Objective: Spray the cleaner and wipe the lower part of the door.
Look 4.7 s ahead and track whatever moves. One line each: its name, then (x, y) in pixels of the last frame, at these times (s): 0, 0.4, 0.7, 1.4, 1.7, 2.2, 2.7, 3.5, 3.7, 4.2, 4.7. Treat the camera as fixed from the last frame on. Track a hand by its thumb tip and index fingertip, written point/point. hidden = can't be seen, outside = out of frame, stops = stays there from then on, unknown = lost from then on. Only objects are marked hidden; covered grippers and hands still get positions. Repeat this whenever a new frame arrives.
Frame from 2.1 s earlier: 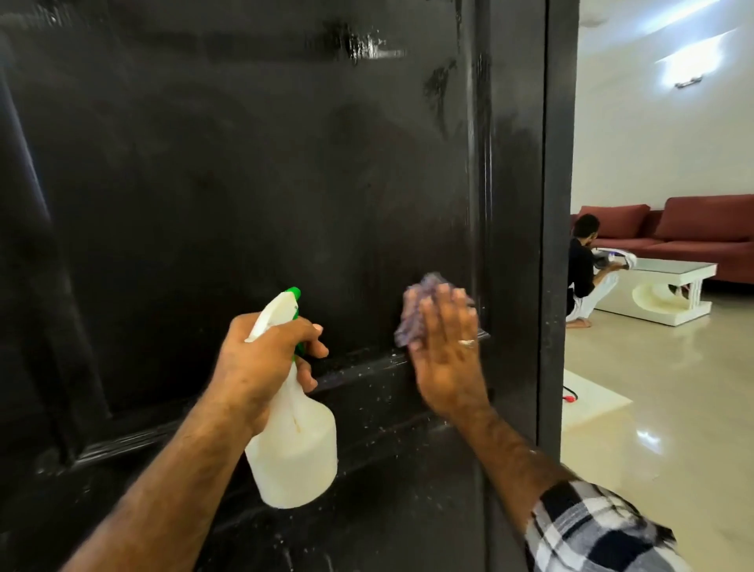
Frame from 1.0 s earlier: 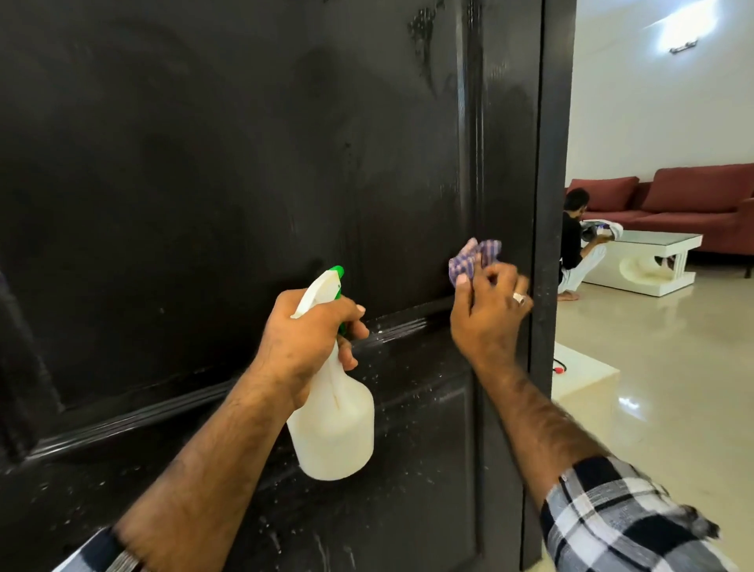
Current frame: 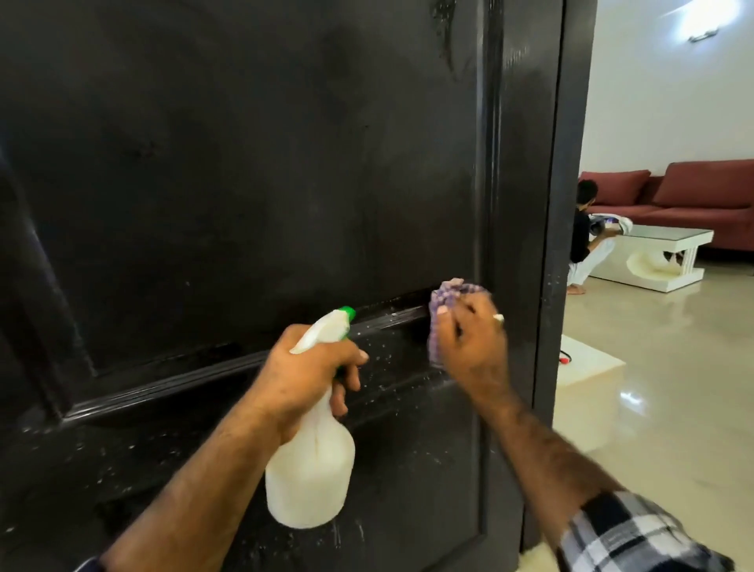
white spray bottle with green nozzle: (311, 436) (361, 418) (369, 427) (248, 470) (206, 500) (109, 522) outside outside outside outside outside
purple checkered cloth: (451, 309) (479, 296) (465, 296) (339, 336) (427, 304) (353, 324) (106, 401) outside (11, 531) outside (104, 515)
left hand: (362, 358)/(341, 343) (409, 342)/(385, 329) (409, 348)/(383, 342) (292, 383)/(279, 369) (264, 395)/(253, 391) (168, 407)/(155, 395) (27, 457)/outside outside outside outside outside
right hand: (456, 304)/(456, 307) (481, 290)/(480, 308) (473, 290)/(468, 305) (348, 343)/(353, 335) (428, 305)/(430, 314) (364, 345)/(362, 319) (134, 430)/(99, 401) outside (74, 533)/outside (52, 539)/outside (165, 505)/(71, 511)

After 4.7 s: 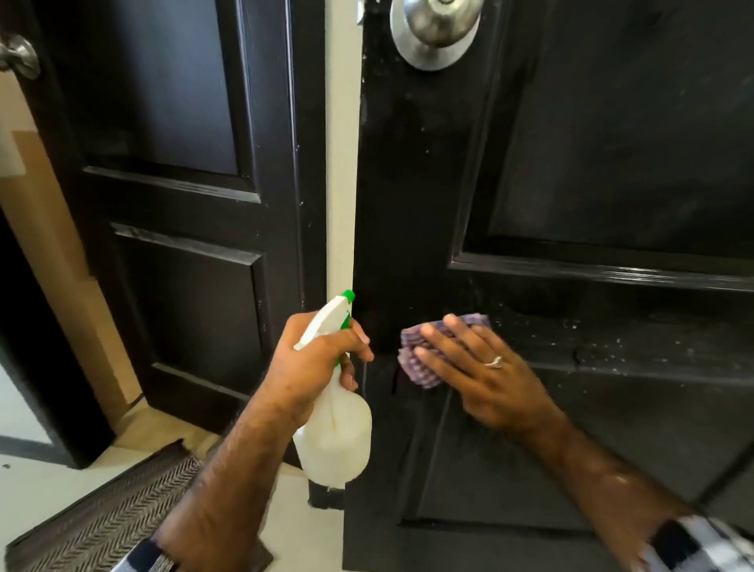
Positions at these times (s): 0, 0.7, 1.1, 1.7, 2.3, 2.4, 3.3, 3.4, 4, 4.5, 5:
white spray bottle with green nozzle: (332, 403) (417, 403) (453, 412) (543, 404) (678, 417) (706, 426) outside outside (675, 530) (657, 532) (614, 534)
purple checkered cloth: (436, 346) (510, 252) outside (720, 289) (722, 355) outside outside outside (715, 534) (701, 533) (661, 426)
left hand: (364, 343)/(361, 329) (453, 347)/(439, 330) (494, 360)/(483, 351) (583, 357)/(579, 357) (729, 374)/(720, 376) outside/(751, 388) outside outside (701, 537)/(703, 541) (677, 501)/(679, 516) (633, 474)/(633, 485)
right hand: (470, 360)/(426, 332) (498, 297)/(509, 251) (692, 339)/(752, 321) (650, 324)/(693, 295) (746, 367)/outside outside outside outside (733, 511)/(725, 524) (708, 510)/(722, 521) (633, 444)/(672, 420)

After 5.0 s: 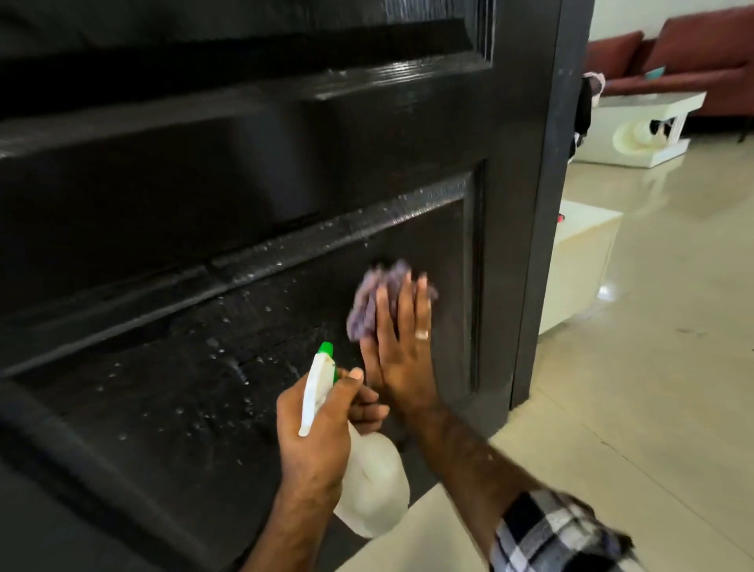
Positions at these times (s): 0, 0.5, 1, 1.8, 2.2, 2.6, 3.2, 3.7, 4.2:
white spray bottle with green nozzle: (356, 454) (286, 437) (291, 420) (221, 477) (156, 494) (91, 526) outside outside outside
purple checkered cloth: (382, 300) (326, 296) (457, 189) (467, 180) (319, 248) (305, 258) (276, 259) outside outside
left hand: (356, 372)/(361, 382) (285, 352)/(293, 359) (296, 332)/(300, 336) (253, 364)/(238, 359) (196, 391)/(199, 397) (106, 421)/(113, 427) outside outside outside
right hand: (368, 334)/(387, 288) (336, 329)/(357, 285) (446, 201)/(473, 187) (458, 183)/(487, 179) (298, 279)/(323, 237) (271, 275)/(316, 241) (288, 306)/(278, 259) outside outside

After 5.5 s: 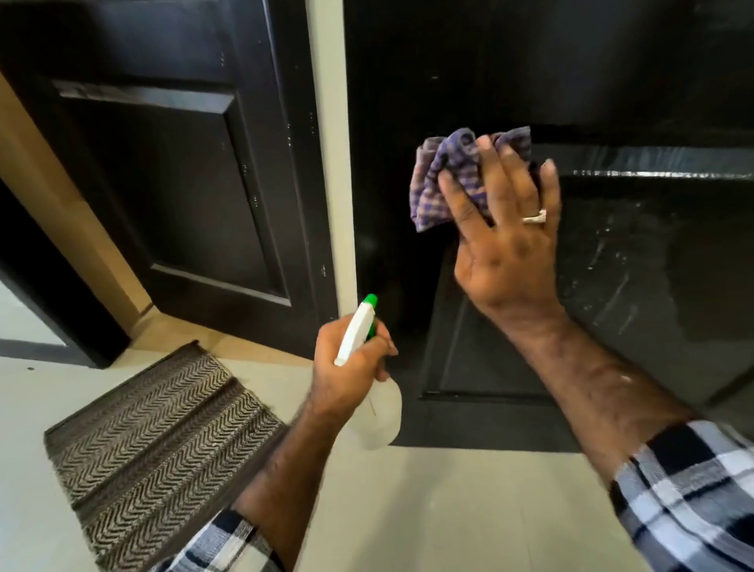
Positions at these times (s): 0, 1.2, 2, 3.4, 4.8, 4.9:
white spray bottle with green nozzle: (370, 383) (406, 372) (473, 358) (562, 399) outside outside
purple checkered cloth: (459, 175) (528, 180) (534, 253) (592, 371) outside outside
left hand: (390, 344)/(395, 333) (436, 311)/(431, 304) (511, 303)/(501, 306) (600, 361)/(597, 366) outside outside
right hand: (467, 235)/(447, 193) (553, 218)/(543, 181) (562, 291)/(546, 273) (616, 382)/(602, 361) outside/(666, 567) outside/(661, 567)

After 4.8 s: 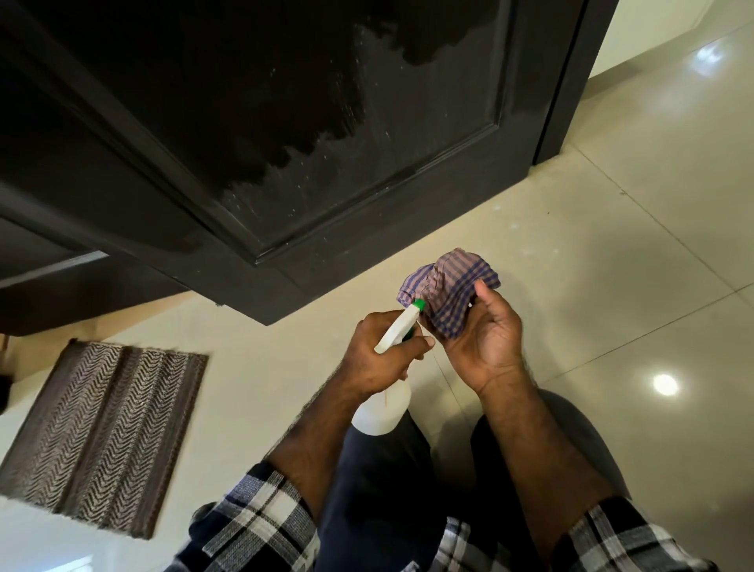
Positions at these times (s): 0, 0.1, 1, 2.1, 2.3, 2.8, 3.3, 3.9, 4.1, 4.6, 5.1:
white spray bottle with green nozzle: (386, 380) (383, 385) (351, 298) (327, 149) (332, 138) (390, 67) (434, 35) (469, 99) (473, 111) (472, 144) (475, 214)
purple checkered cloth: (449, 289) (444, 293) (404, 249) (411, 50) (358, 42) (460, 28) (515, 28) (513, 122) outside (563, 63) (533, 121)
left hand: (426, 337)/(418, 342) (426, 342)/(417, 345) (381, 278)/(374, 287) (342, 79)/(343, 89) (343, 67)/(345, 79) outside outside (501, 37)/(495, 49) (503, 54)/(495, 71) (493, 122)/(490, 136) (493, 196)/(488, 202)
right hand: (471, 287)/(452, 274) (468, 289)/(448, 277) (409, 244)/(396, 233) (407, 38)/(419, 44) (363, 68)/(375, 41) (465, 25)/(478, 20) (506, 39)/(513, 29) (503, 118)/(511, 108) outside (558, 78)/(567, 71) (532, 133)/(545, 123)

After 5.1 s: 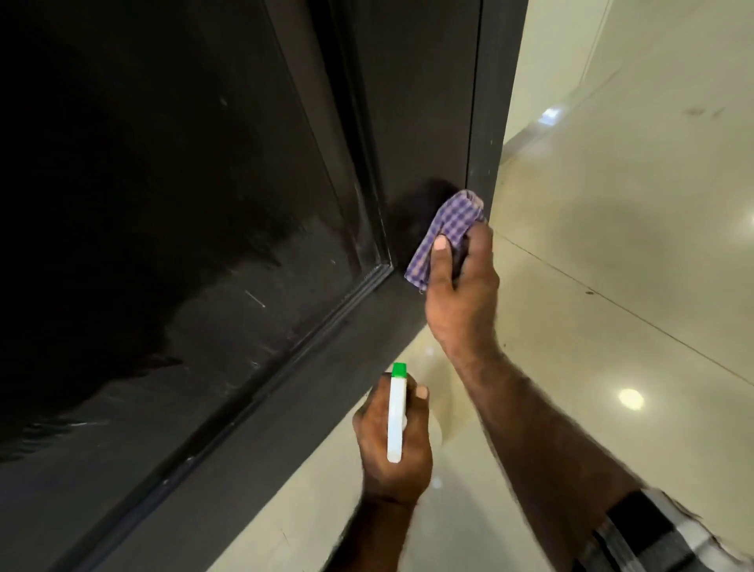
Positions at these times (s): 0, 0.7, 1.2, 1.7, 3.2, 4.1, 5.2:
white spray bottle with green nozzle: (398, 419) (366, 449) (339, 492) (322, 534) outside outside outside
purple checkered cloth: (444, 233) (406, 307) (383, 303) (343, 369) (221, 448) (254, 459) outside
left hand: (419, 381)/(414, 382) (386, 421)/(385, 420) (353, 460)/(357, 465) (341, 500)/(343, 502) outside outside outside
right hand: (450, 253)/(464, 233) (409, 299)/(421, 284) (385, 307)/(392, 299) (342, 383)/(355, 368) (230, 450)/(231, 431) (234, 493)/(260, 462) outside

